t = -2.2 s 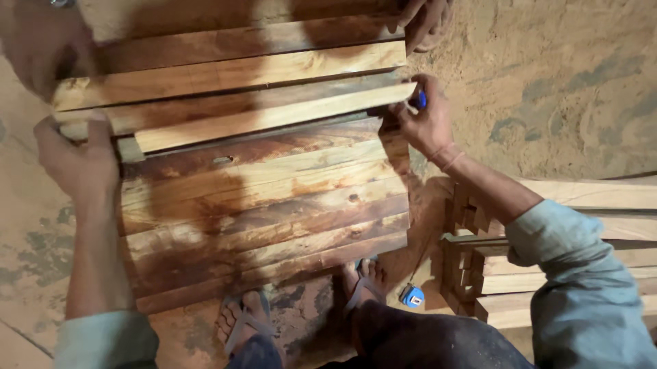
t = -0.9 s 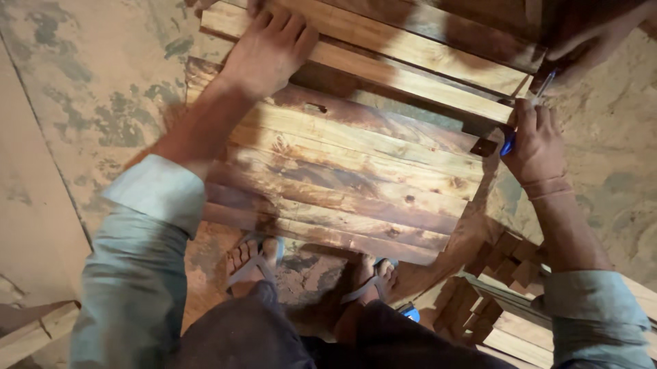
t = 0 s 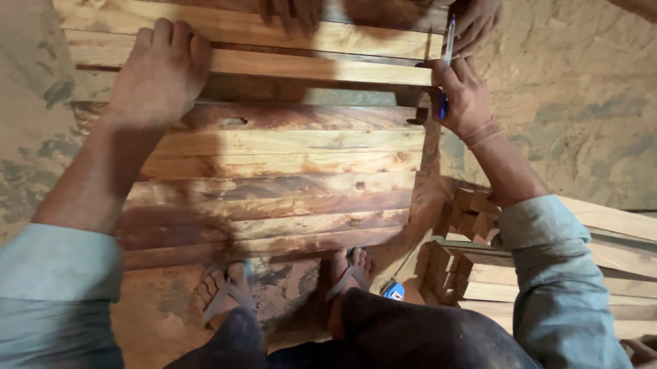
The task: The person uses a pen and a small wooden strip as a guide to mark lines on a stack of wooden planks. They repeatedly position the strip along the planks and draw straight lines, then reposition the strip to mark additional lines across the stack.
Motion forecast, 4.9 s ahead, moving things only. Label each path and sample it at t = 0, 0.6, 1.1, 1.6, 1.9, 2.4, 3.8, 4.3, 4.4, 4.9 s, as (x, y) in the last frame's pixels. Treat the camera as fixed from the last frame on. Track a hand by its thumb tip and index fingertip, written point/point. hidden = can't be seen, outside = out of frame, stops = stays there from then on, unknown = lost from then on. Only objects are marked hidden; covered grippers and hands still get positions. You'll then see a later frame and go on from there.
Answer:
small pale wooden strip: (293, 68) (296, 68) (300, 67) (289, 69) (304, 69) (292, 68) (263, 69) (277, 113) (274, 146) (272, 168)
blue-capped pen: (447, 68) (446, 66) (444, 71) (508, 73) (473, 64) (493, 49) (397, 50) (415, 109) (410, 141) (408, 152)
left hand: (188, 66)/(182, 54) (187, 66)/(191, 50) (177, 92)/(188, 49) (189, 79)/(188, 71) (195, 89)/(194, 60) (213, 106)/(204, 58) (214, 96)/(216, 45) (190, 105)/(206, 74) (184, 136)/(202, 112) (189, 164)/(203, 144)
right hand: (433, 85)/(431, 61) (429, 83)/(429, 51) (431, 89)/(426, 63) (473, 69)/(472, 45) (467, 68)/(452, 68) (466, 57)/(455, 53) (377, 58)/(379, 40) (395, 119)/(404, 107) (393, 146)/(401, 134) (394, 167)/(395, 145)

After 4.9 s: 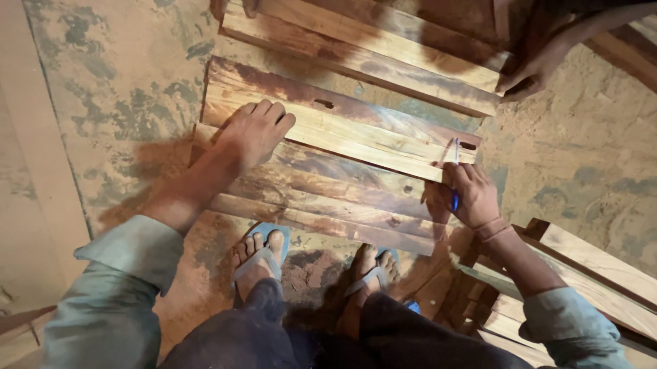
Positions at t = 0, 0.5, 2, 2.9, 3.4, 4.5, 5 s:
small pale wooden strip: (347, 148) (348, 149) (363, 144) (363, 144) (363, 144) (378, 117) (376, 116)
blue-capped pen: (456, 175) (456, 175) (503, 142) (486, 169) (491, 148) (484, 145) (483, 145)
dark plank with two slots: (344, 106) (344, 106) (354, 85) (349, 84) stops
pale yellow plank: (339, 124) (339, 124) (339, 124) (342, 128) (349, 109) (343, 105) (343, 105)
left hand: (268, 137)/(285, 123) (269, 133)/(286, 123) (255, 58)/(233, 32) (243, 84)/(210, 58) (241, 67)/(212, 37) (311, 115)/(313, 85) (302, 103)/(311, 88)
right hand: (439, 187)/(445, 166) (443, 190)/(447, 166) (482, 129)/(498, 120) (471, 147)/(482, 145) (477, 124)/(488, 124) (464, 152)/(472, 127) (466, 151)/(472, 129)

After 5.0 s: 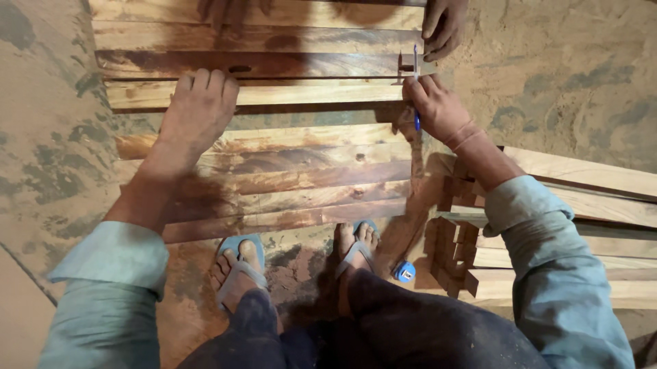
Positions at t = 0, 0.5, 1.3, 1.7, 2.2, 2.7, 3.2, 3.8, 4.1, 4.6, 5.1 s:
small pale wooden strip: (291, 92) (292, 93) (293, 95) (299, 93) (294, 95) (284, 98) (276, 90) (248, 105) (280, 111) (281, 118) (278, 117)
blue-capped pen: (417, 87) (416, 88) (433, 100) (432, 95) (433, 61) (449, 57) (359, 82) (362, 89) (316, 93) (272, 81) (342, 77)
left hand: (222, 101)/(225, 83) (223, 104)/(226, 83) (270, 104)/(271, 88) (266, 106)/(268, 88) (268, 103)/(270, 91) (271, 105)/(276, 87) (270, 101)/(275, 78) (233, 121)/(226, 105) (226, 133)/(220, 115) (228, 134)/(224, 119) (219, 127)/(217, 107)
right hand: (403, 98)/(401, 74) (400, 100)/(400, 76) (408, 95)/(416, 66) (410, 91)/(423, 71) (406, 70)/(400, 74) (421, 62)/(419, 56) (351, 98)/(341, 80) (345, 114)/(345, 81) (312, 97)/(304, 86) (260, 97)/(244, 91) (337, 94)/(329, 78)

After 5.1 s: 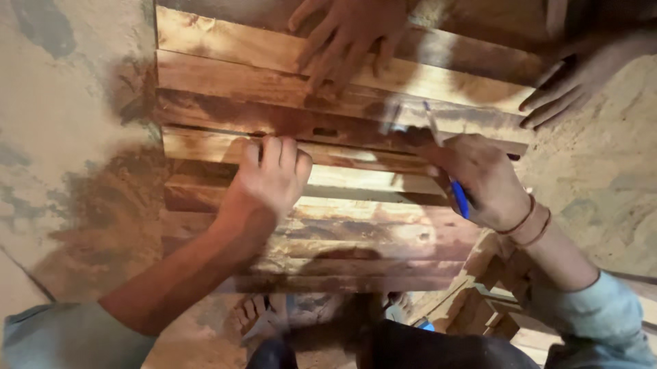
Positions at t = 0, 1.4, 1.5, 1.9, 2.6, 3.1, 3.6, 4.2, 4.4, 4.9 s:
small pale wooden strip: (354, 179) (343, 227) (344, 227) (340, 223) (351, 221) (351, 221) (360, 218) (370, 165) stops
blue-capped pen: (447, 162) (453, 231) (454, 233) (451, 228) (505, 213) (495, 193) (473, 230) (508, 188) stops
orange-stained pale plank: (323, 208) (323, 208) (323, 208) (323, 208) (345, 198) (340, 168) (333, 167) stops
right hand: (434, 178)/(431, 158) (440, 253)/(444, 230) (439, 251)/(443, 229) (436, 250)/(441, 224) (500, 199)/(523, 185) (496, 181)/(519, 167) (459, 244)/(464, 228) (491, 200)/(496, 179) (492, 199)/(499, 174) (491, 203)/(499, 174)

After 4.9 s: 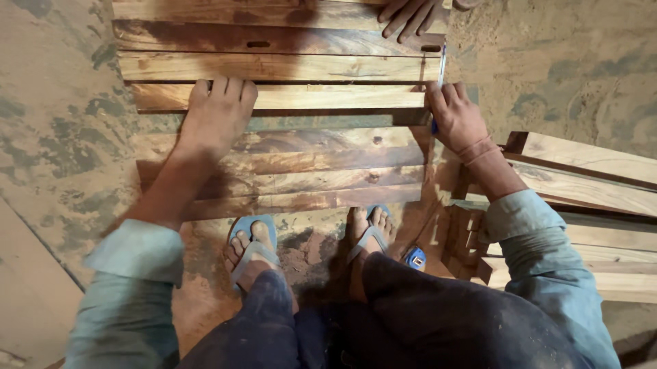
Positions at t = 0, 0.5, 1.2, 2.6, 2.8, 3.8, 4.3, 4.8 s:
small pale wooden strip: (316, 97) (316, 99) (317, 106) (317, 113) (319, 111) (309, 165) (309, 165) (307, 152)
blue-capped pen: (438, 88) (438, 92) (481, 78) (292, 65) (338, 64) (451, 138) (450, 126) (434, 138)
brown plank with knot: (281, 142) (281, 142) (281, 142) (281, 142) (281, 142) (281, 144) (281, 116) (283, 115)
left hand: (236, 108)/(243, 85) (239, 111)/(244, 88) (235, 114)/(240, 96) (243, 119)/(247, 98) (245, 117)/(249, 97) (174, 142)/(120, 131) (169, 122)/(117, 98) (226, 161)/(232, 142)
right hand: (431, 108)/(426, 75) (435, 103)/(429, 79) (469, 77)/(457, 75) (278, 76)/(281, 82) (322, 79)/(328, 82) (435, 126)/(445, 118) (431, 116)/(442, 105) (433, 157)/(426, 136)

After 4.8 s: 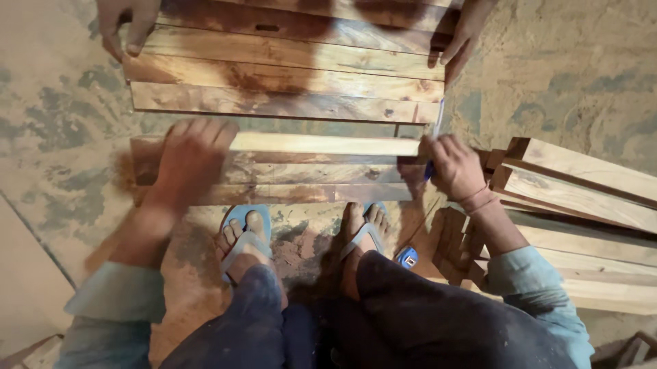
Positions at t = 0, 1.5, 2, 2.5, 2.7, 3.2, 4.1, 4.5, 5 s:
small pale wooden strip: (308, 144) (324, 117) (321, 117) (321, 118) (322, 116) (320, 117) (322, 127) (315, 141) (325, 144)
blue-capped pen: (435, 139) (460, 124) (457, 116) (457, 118) (457, 117) (456, 114) (465, 116) (487, 112) (505, 106)
left hand: (225, 146)/(233, 127) (237, 107)/(240, 95) (237, 111)/(235, 106) (234, 112)/(237, 103) (235, 108)/(235, 103) (226, 107)/(232, 102) (228, 116)/(230, 103) (231, 127)/(233, 107) (228, 133)/(233, 110)
right hand: (432, 158)/(427, 136) (436, 128)/(454, 112) (435, 129)/(446, 109) (438, 127)/(450, 107) (431, 128)/(447, 105) (433, 133)/(444, 107) (450, 147)/(455, 110) (475, 112)/(466, 112) (488, 109)/(482, 109)

